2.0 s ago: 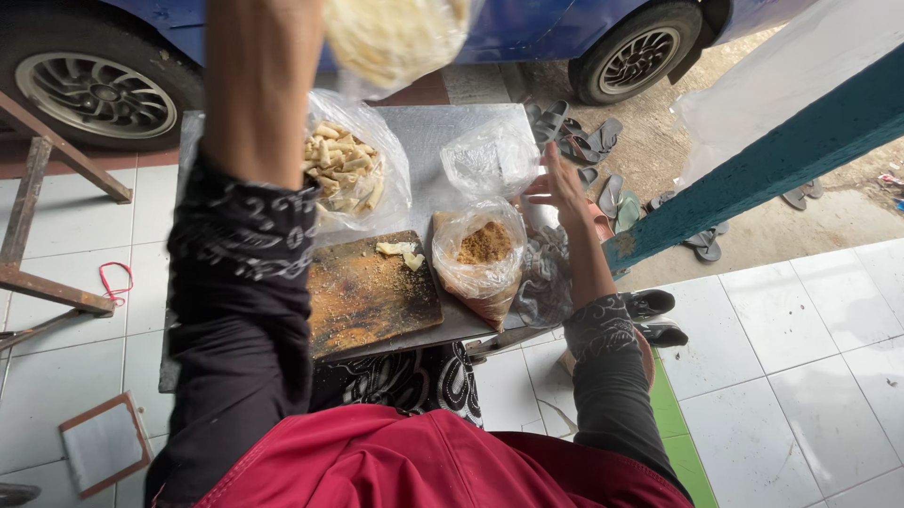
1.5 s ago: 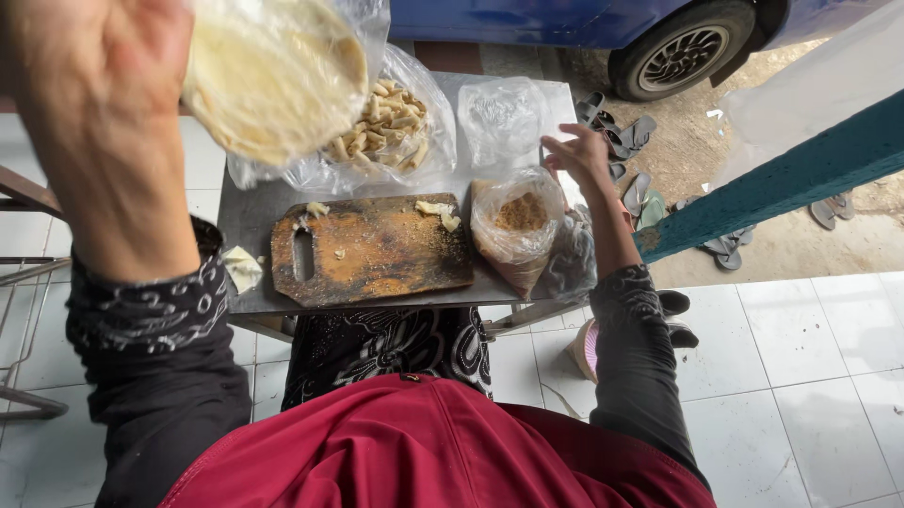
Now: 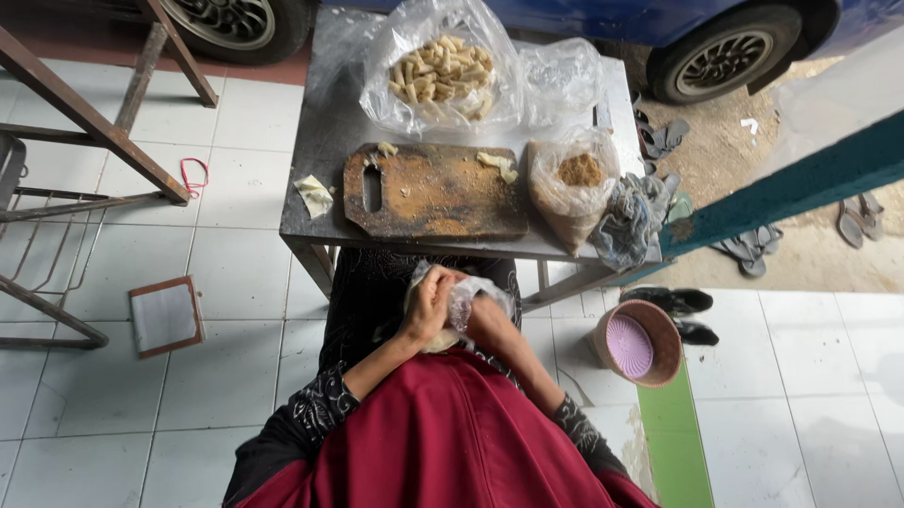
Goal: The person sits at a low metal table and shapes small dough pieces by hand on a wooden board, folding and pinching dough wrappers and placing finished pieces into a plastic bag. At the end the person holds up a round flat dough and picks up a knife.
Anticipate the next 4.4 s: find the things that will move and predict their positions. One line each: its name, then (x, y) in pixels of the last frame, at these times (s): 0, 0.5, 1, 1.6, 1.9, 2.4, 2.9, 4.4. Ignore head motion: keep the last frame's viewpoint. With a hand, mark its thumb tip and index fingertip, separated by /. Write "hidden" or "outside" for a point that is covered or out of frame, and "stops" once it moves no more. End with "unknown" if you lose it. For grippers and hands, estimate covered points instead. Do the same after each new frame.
stack of round dough wrappers: (441, 325) (423, 316) (423, 324) (479, 346) (486, 341) (503, 296) (525, 225) (707, 205)
clear plastic wrapper bag: (466, 301) (458, 314) (456, 328) (503, 345) (507, 348) (524, 300) (578, 228) outside
left hand: (453, 277)/(460, 281) (409, 286)/(394, 290) (414, 295)/(405, 295) (484, 317)/(478, 320) (500, 310)/(490, 317) (516, 246)/(515, 270) (589, 174)/(577, 201) outside
right hand: (450, 324)/(456, 317) (441, 308)/(425, 296) (445, 335)/(436, 324) (483, 338)/(484, 316) (490, 352)/(498, 319) (569, 298)/(528, 264) (550, 236)/(581, 208) (735, 227)/(720, 206)

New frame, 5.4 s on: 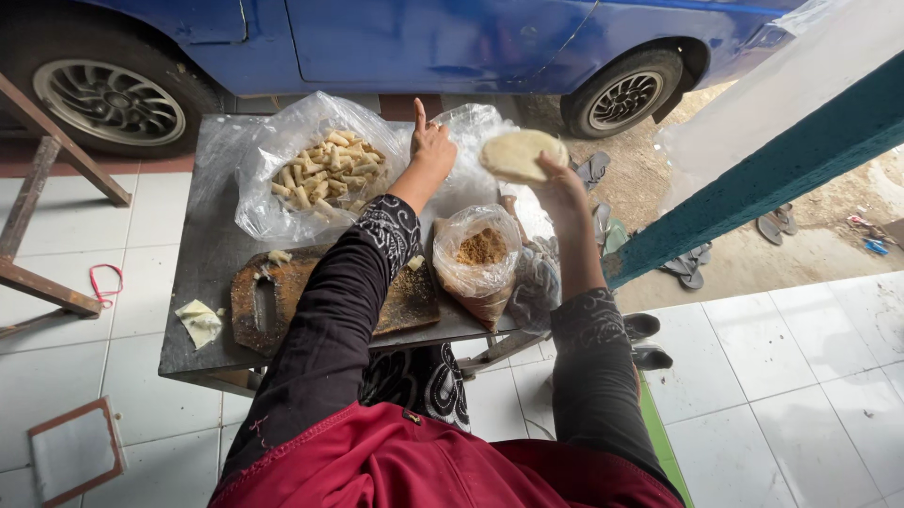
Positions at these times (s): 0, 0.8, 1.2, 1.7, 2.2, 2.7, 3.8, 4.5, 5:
stack of round dough wrappers: (523, 155) (588, 251) (370, 377) (473, 343) (481, 358) (471, 359) (475, 366) (468, 341) (319, 373)
plastic bag of finished dough pieces: (322, 169) (322, 169) (322, 169) (322, 169) (322, 169) (331, 165) (340, 133) (320, 141) (320, 141)
wooden cutting board: (333, 294) (333, 294) (333, 294) (340, 289) (346, 277) (337, 273) stops
left hand: (452, 145)/(453, 145) (488, 218)/(471, 219) (335, 354)/(401, 348) (310, 349)/(266, 306) (318, 327)/(282, 283) (337, 224)/(329, 181) (327, 178)/(346, 167) (358, 329)/(374, 320) (274, 396)/(317, 365)
right hand: (538, 142)/(530, 146) (626, 267)/(617, 243) (405, 401)/(406, 372) (498, 356)/(501, 332) (505, 370)/(511, 350) (493, 371)/(497, 350) (498, 379)/(501, 360) (478, 364)/(489, 338) (348, 425)/(304, 405)

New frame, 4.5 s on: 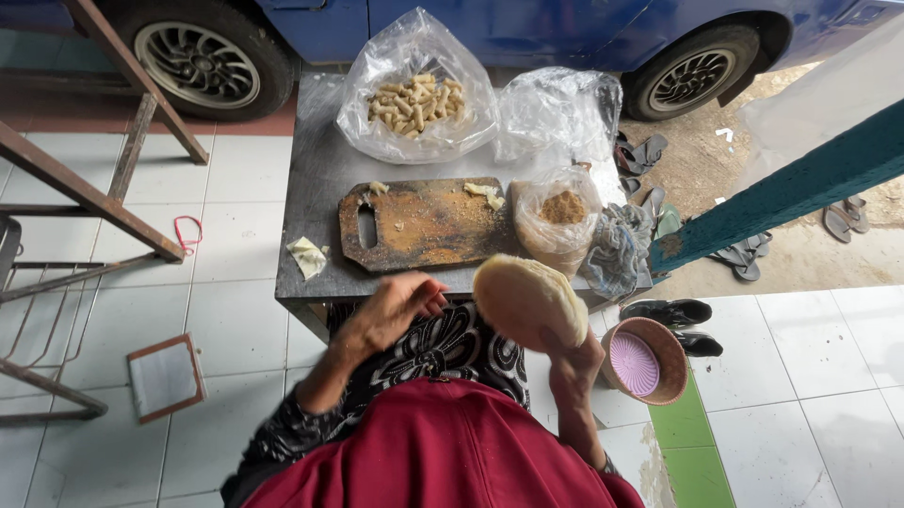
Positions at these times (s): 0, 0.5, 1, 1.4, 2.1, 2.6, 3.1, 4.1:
stack of round dough wrappers: (530, 303) (393, 319) (261, 338) (303, 335) (305, 331) (322, 214) (331, 222) (331, 224)
knife with wooden handle: (580, 166) (580, 166) (580, 166) (580, 166) (632, 186) (493, 263) (463, 247) (452, 251)
left hand: (432, 280)/(443, 276) (350, 337)/(384, 316) (218, 365)/(236, 316) (254, 351)/(280, 304) (258, 352)/(281, 298) (292, 244)/(309, 203) (305, 248)/(314, 216) (299, 246)/(310, 212)
right hand: (539, 325)/(550, 302) (422, 365)/(390, 340) (646, 212)/(648, 202) (591, 200)/(590, 197) (675, 217)/(678, 230) (520, 302)/(520, 273) (500, 315)/(491, 287) (495, 309)/(488, 285)

